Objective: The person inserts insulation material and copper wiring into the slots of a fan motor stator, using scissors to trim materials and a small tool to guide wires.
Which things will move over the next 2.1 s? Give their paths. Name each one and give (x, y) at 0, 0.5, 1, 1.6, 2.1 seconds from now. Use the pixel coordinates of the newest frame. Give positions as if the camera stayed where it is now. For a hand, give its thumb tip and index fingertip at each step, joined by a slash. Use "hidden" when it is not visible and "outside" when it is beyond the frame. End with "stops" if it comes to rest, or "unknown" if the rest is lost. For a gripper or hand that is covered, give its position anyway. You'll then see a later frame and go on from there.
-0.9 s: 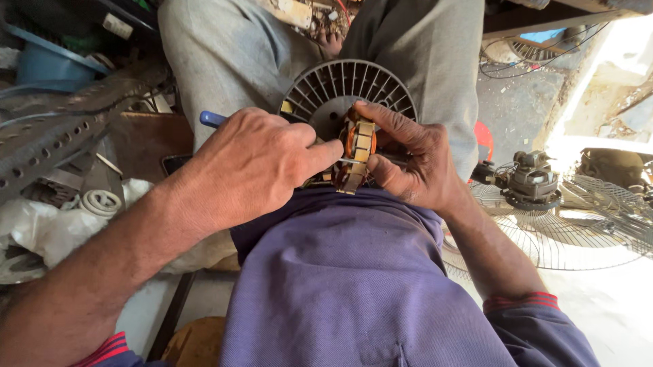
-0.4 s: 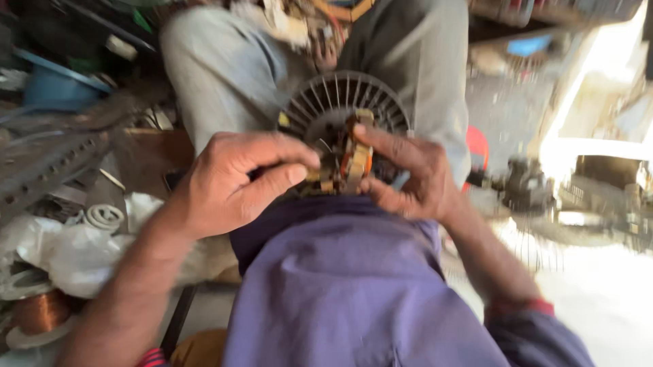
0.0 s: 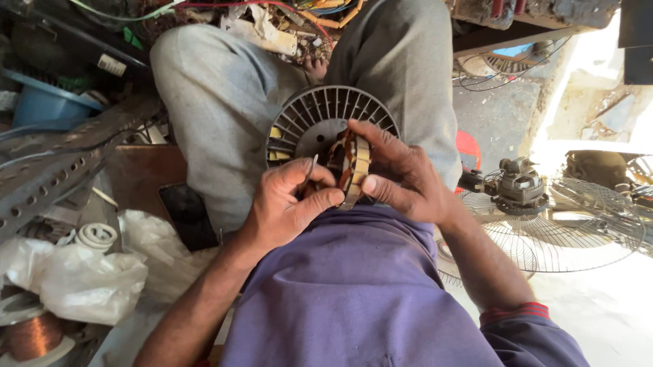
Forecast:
small blue-handled screwdriver: (309, 173) (280, 195) (271, 203) (277, 180) (277, 160)
left hand: (341, 194)/(332, 188) (304, 204)/(329, 182) (316, 200)/(320, 183) (317, 194)/(312, 202) (296, 176)/(314, 174)
right hand: (363, 185)/(352, 121) (364, 196)/(354, 129) (358, 190)/(350, 129) (362, 193)/(352, 137) (359, 184)/(348, 131)

